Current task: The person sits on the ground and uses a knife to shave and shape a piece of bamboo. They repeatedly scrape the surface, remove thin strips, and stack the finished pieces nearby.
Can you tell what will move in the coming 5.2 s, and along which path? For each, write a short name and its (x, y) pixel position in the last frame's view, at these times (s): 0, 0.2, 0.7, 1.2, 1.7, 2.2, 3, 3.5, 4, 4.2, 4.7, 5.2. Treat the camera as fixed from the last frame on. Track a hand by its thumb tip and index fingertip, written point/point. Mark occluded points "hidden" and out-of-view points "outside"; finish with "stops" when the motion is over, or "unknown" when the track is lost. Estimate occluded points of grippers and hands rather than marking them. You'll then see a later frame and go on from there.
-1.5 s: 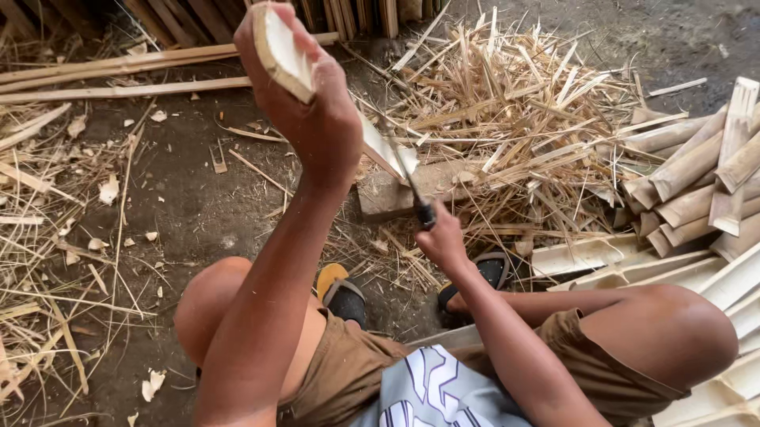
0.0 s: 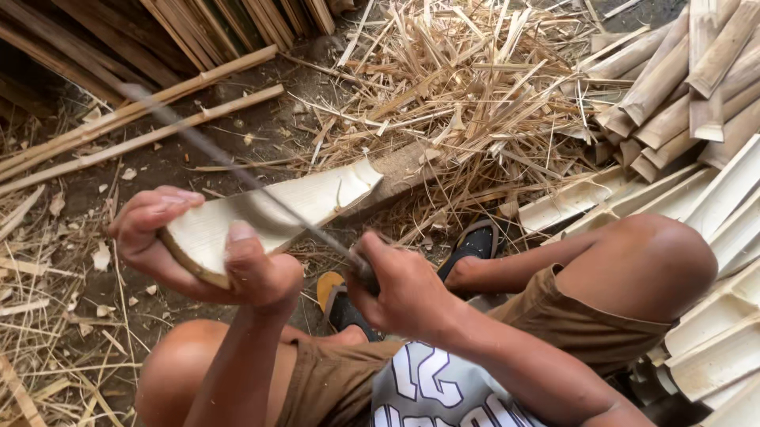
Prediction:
long knife with a black handle: (255, 186) (304, 185) (325, 189) (324, 194) (339, 203) (325, 179) (370, 187) (269, 205) (309, 186) (315, 209) (309, 180) (317, 190)
split bamboo piece with a pale inner face: (279, 213) (267, 220) (259, 210) (237, 206) (211, 202) (190, 194) (208, 182) (313, 254) (319, 259) (322, 257) (288, 237) (250, 226)
left hand: (222, 227)/(169, 208) (220, 227)/(166, 211) (205, 220)/(143, 199) (172, 206)/(112, 182) (140, 200)/(70, 174) (105, 206)/(41, 173) (133, 188)/(79, 164) (294, 304)/(238, 287) (310, 317)/(252, 309) (312, 310)/(252, 302) (253, 275)/(195, 258) (188, 250)/(119, 238)
right hand: (347, 265)/(359, 249) (360, 262)/(370, 243) (367, 256)/(374, 236) (363, 244)/(369, 225) (364, 244)/(374, 230) (356, 231)/(366, 216) (388, 229)/(397, 221) (367, 275)/(374, 259) (367, 276)/(374, 256) (369, 272)/(376, 247) (361, 255)/(372, 234) (362, 252)/(358, 226)

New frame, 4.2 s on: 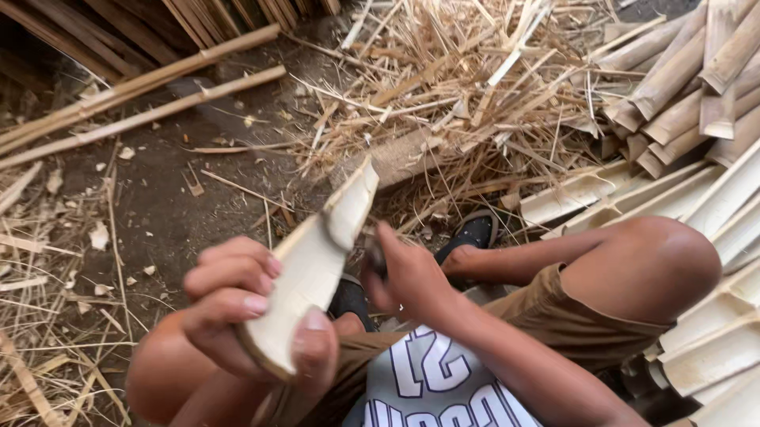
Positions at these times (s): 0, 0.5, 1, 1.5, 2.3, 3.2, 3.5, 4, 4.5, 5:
long knife with a black handle: (315, 199) (310, 168) (318, 177) (321, 169) (362, 185) (376, 175) (359, 212) (271, 190) (344, 176) (349, 176)
split bamboo piece with a pale inner face: (318, 255) (282, 233) (244, 218) (223, 212) (204, 206) (210, 190) (246, 222) (254, 232) (227, 216) (214, 211)
left hand: (306, 311)/(243, 301) (245, 273)/(183, 253) (178, 243)/(104, 228) (152, 221)/(73, 194) (122, 225)/(36, 188) (99, 212)/(122, 165) (169, 270)/(216, 211) (179, 280)/(222, 229) (105, 255)/(173, 211) (64, 242)/(145, 211)
right hand: (369, 266)/(376, 240) (360, 247)/(372, 225) (362, 243)/(359, 216) (365, 232)/(369, 218) (370, 209)/(377, 193) (397, 212)/(409, 231) (386, 250)/(398, 262) (362, 260)/(367, 264) (361, 214)/(378, 230) (369, 207)/(382, 213)

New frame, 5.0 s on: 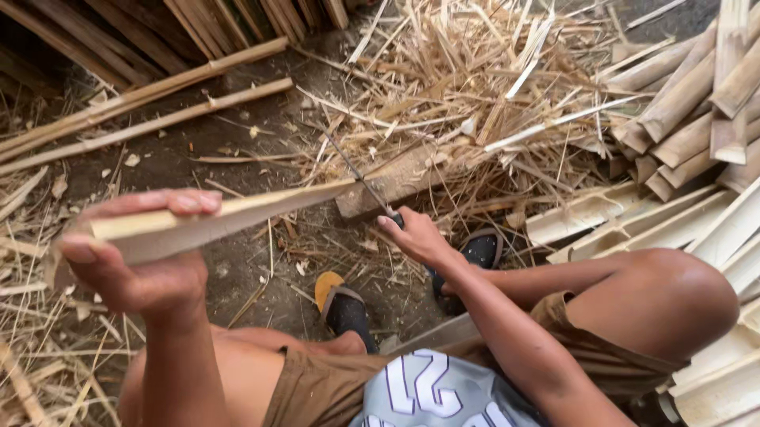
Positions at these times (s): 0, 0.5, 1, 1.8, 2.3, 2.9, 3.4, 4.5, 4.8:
long knife with a black handle: (360, 178) (337, 181) (396, 181) (263, 161) (353, 178) (392, 182) (376, 172) (350, 179) (342, 199)
split bamboo piece with a pale inner face: (226, 217) (210, 207) (207, 196) (228, 205) (207, 195) (194, 189) (171, 191) (200, 184) (187, 176)
left hand: (73, 249)/(156, 215) (32, 234)/(122, 206) (25, 213)/(121, 193) (95, 223)/(171, 186) (18, 213)/(86, 187) outside/(42, 173) outside (122, 170)/(77, 149) (105, 165)/(68, 153)
right hand: (380, 210)/(392, 216) (375, 230)/(386, 227) (401, 205)/(415, 223) (349, 249)/(362, 250) (364, 211)/(372, 221) (396, 202)/(406, 222) (388, 208)/(402, 225) (373, 228)/(386, 240) (374, 242)/(388, 249)

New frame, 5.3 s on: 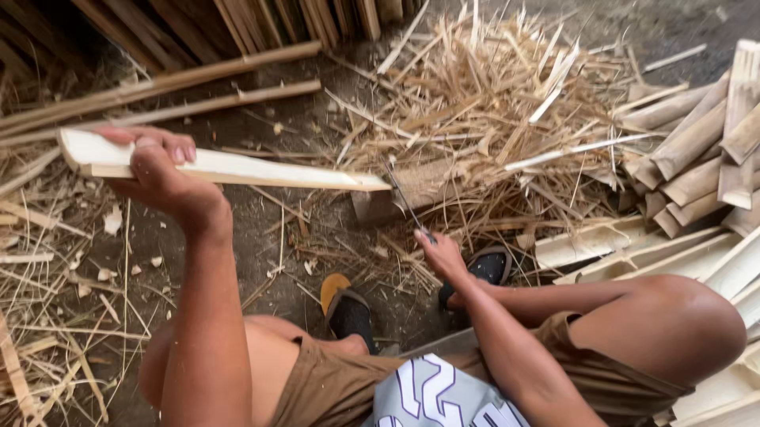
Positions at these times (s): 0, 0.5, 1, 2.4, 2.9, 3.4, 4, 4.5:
long knife with a black handle: (405, 202) (373, 150) (367, 188) (407, 181) (428, 201) (407, 178) (397, 155) (512, 61)
split bamboo piece with a pale inner face: (232, 168) (285, 139) (270, 128) (238, 108) (261, 99) (252, 126) stops
left hand: (147, 129)/(131, 117) (294, 131)/(181, 115) (266, 119)/(137, 108) (190, 79)/(127, 44) (319, 102)/(324, 88) (302, 116)/(302, 116) (314, 118)/(311, 115) (316, 113)/(316, 114)
right hand: (413, 227)/(422, 240) (407, 231)/(412, 247) (386, 240)/(392, 246) (417, 224)/(420, 236) (436, 234)/(432, 250) (418, 233)/(425, 221) (403, 201)/(410, 196) (432, 153)/(440, 155)

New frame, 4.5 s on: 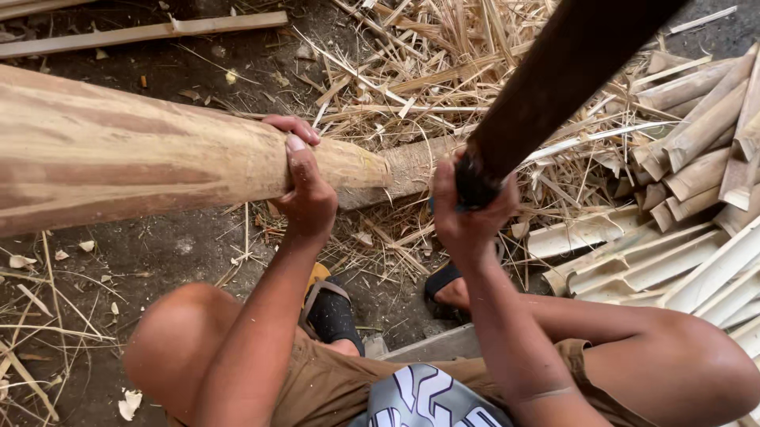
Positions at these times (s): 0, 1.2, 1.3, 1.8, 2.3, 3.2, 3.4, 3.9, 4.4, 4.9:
long knife with a black handle: (552, 77) (516, 87) (478, 103) (492, 98) (413, 176) (538, 151) (483, 142) (417, 145) (307, 188) (376, 205)
split bamboo piece with a pale inner face: (220, 158) (231, 162) (230, 163) (230, 156) (225, 145) (321, 206) (339, 128) (235, 141) (278, 233) (258, 242)
left hand: (306, 135)/(305, 133) (329, 145)/(323, 139) (334, 141)/(328, 138) (332, 140)/(326, 135) (272, 143)/(270, 137) (346, 208)/(334, 181) (340, 147)/(331, 124) (326, 158)/(302, 117) (252, 220)/(175, 170) (224, 249)/(106, 215)
right hand: (442, 176)/(452, 178) (439, 188)/(449, 186) (422, 196)/(430, 197) (431, 192)/(439, 190) (407, 237)/(412, 237) (512, 207)/(517, 207) (463, 208)/(469, 210) (425, 226)/(430, 216) (386, 280)/(396, 253) (395, 268)/(403, 250)

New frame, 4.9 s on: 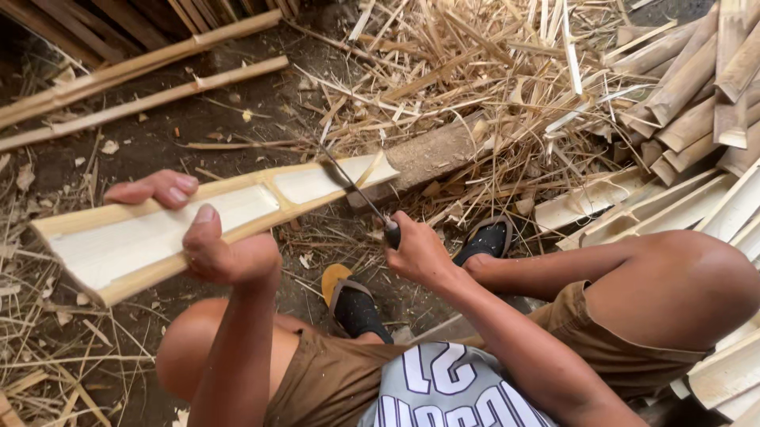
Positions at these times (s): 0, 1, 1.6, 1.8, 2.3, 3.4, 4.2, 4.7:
long knife with a black handle: (354, 187) (352, 166) (380, 151) (370, 169) (397, 172) (290, 158) (363, 147) (368, 142)
split bamboo piece with a pale inner face: (232, 211) (218, 205) (252, 166) (252, 176) (240, 182) (293, 215) (275, 205) (266, 184)
left hand: (201, 216)/(103, 195) (187, 200)/(54, 178) (183, 186)/(204, 194) (174, 190)/(186, 203) (167, 199)/(145, 194) (240, 247)/(174, 220) (214, 244)/(130, 199) (175, 233)/(131, 201)
right hand: (380, 242)/(385, 225) (396, 228)/(402, 213) (401, 214)/(410, 216) (392, 230)/(403, 223) (408, 238)/(412, 238) (376, 262)/(382, 248) (386, 226)/(392, 220) (386, 222)/(391, 215)

